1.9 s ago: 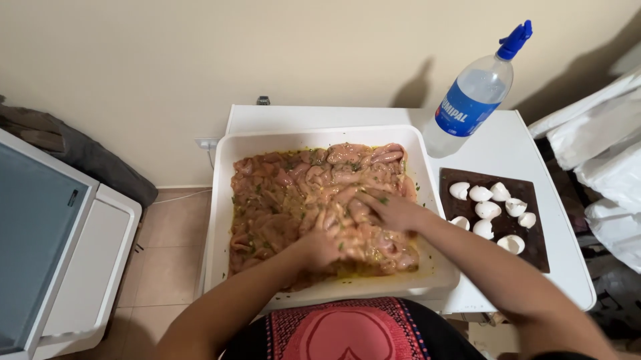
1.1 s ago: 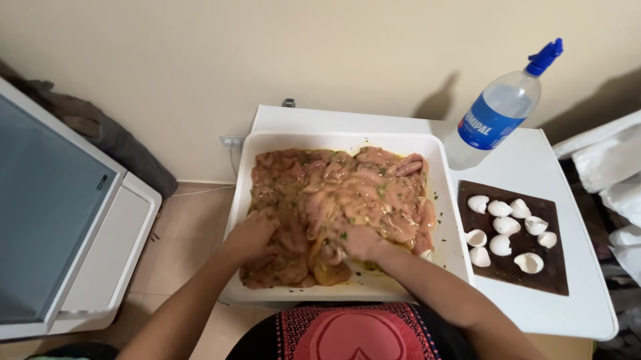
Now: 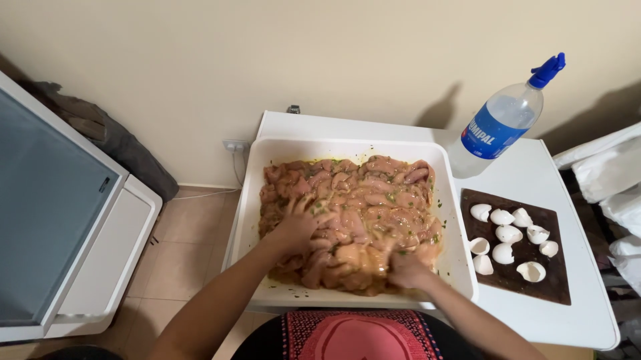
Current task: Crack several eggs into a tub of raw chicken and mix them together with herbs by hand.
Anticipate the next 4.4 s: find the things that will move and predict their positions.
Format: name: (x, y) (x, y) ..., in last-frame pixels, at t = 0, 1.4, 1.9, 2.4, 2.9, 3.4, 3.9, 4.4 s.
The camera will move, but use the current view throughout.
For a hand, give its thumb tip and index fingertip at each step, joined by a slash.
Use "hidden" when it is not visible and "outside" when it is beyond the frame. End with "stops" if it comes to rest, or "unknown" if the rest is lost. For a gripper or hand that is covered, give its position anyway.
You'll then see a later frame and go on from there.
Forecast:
left hand: (331, 243)/(332, 213) (336, 250)/(348, 216) (301, 234)/(298, 177) (300, 214)/(296, 192) (339, 189)/(346, 201) (299, 211)/(281, 206) (341, 204)/(348, 219) (301, 246)/(274, 219)
right hand: (386, 275)/(392, 264) (362, 192)/(371, 163) (377, 251)/(371, 247) (372, 192)/(398, 191) (335, 177)/(337, 174) (390, 214)/(402, 200) (341, 201)/(341, 210) (384, 250)/(398, 234)

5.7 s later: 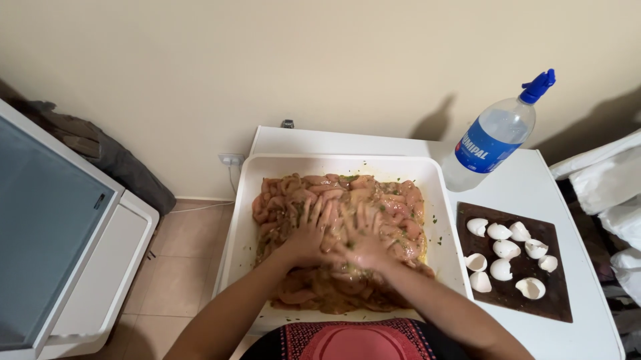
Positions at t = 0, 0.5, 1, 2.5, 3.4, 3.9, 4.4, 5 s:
left hand: (335, 261)/(340, 224) (294, 215)/(304, 210) (311, 294)/(324, 242) (322, 299)/(325, 260) (364, 243)/(368, 236) (357, 245)/(359, 223) (343, 230)/(332, 224) (339, 216)/(350, 206)
right hand: (330, 236)/(349, 200) (379, 249)/(364, 241) (347, 218)/(339, 209) (365, 231)/(374, 194) (343, 278)/(340, 241) (361, 292)/(347, 251) (376, 292)/(383, 273) (392, 288)/(369, 276)

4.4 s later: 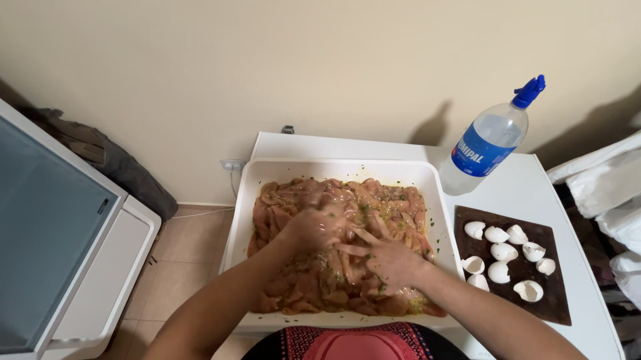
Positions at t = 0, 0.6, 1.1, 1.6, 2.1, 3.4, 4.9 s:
left hand: (339, 237)/(328, 231) (335, 223)/(345, 212) (328, 203)/(335, 205) (286, 190)/(349, 197) (350, 257)/(357, 207) (354, 277)/(355, 243) (284, 183)/(354, 208)
right hand: (372, 297)/(379, 278) (388, 294)/(365, 282) (359, 254)/(361, 249) (316, 266)/(320, 219) (348, 246)/(347, 203) (350, 242)/(350, 216) (350, 237)/(354, 236)

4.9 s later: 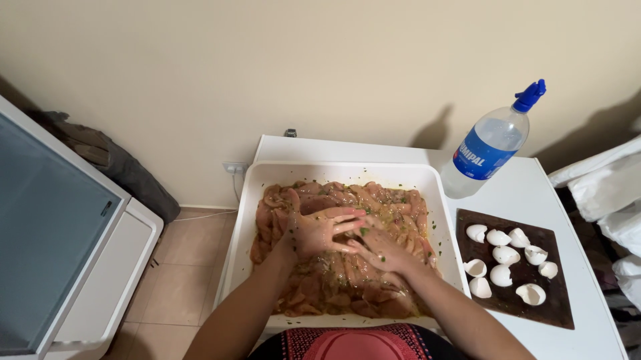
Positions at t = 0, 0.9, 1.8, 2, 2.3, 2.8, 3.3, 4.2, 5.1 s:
left hand: (285, 187)/(355, 212) (329, 245)/(325, 214) (296, 190)/(342, 190) (306, 187)/(335, 188) (360, 253)/(356, 236) (351, 244)/(350, 234) (339, 241)/(348, 241) (344, 244)/(348, 247) (317, 212)/(354, 227)
right hand: (350, 241)/(355, 240) (328, 258)/(317, 219) (324, 269)/(328, 223) (336, 260)/(341, 216) (338, 270)/(366, 252) (351, 280)/(344, 235) (357, 285)/(343, 240) (350, 225)/(357, 194) (337, 271)/(330, 223)

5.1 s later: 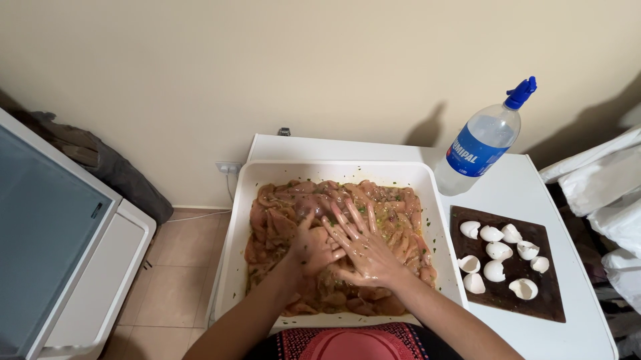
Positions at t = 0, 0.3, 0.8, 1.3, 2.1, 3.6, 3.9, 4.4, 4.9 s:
left hand: (312, 209)/(349, 224) (303, 206)/(339, 222) (292, 202)/(341, 213) (274, 198)/(326, 205) (299, 238)/(292, 242) (346, 217)/(344, 201) (363, 238)/(368, 229) (368, 240)/(376, 227) (341, 220)/(353, 215)
right hand: (332, 268)/(325, 220) (347, 290)/(332, 244) (325, 278)/(318, 234) (326, 257)/(338, 209) (342, 278)/(333, 238) (413, 201)/(353, 190) (413, 204)/(362, 190) (390, 209)/(371, 183) (376, 215)/(380, 188)

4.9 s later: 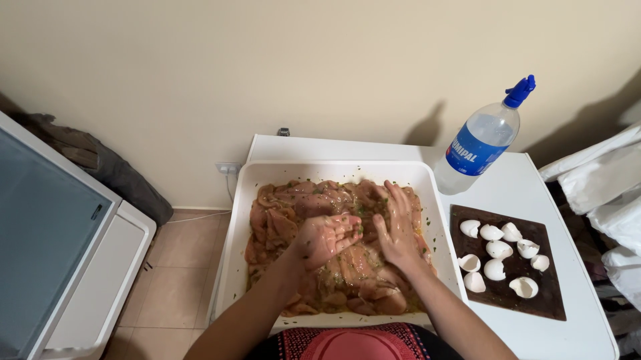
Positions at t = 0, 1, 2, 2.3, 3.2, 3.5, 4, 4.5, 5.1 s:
dark square plate with eggshells: (506, 261) (506, 261) (506, 261) (506, 261) (481, 267) (485, 271) (480, 271) (488, 272) (504, 262)
left hand: (339, 220)/(352, 214) (320, 213)/(319, 204) (340, 252)/(335, 237) (336, 260)/(331, 219) (458, 256)/(431, 254) (451, 245)/(431, 244) (439, 244)/(441, 251) (439, 247)/(447, 256) (422, 258)/(432, 274)
right hand: (375, 214)/(378, 187) (372, 228)/(375, 223) (366, 259)/(366, 236) (410, 275)/(418, 242) (532, 298)/(536, 285) (529, 298)/(537, 280) (526, 289)/(540, 275) (539, 292)/(543, 273) (569, 269)/(565, 244)

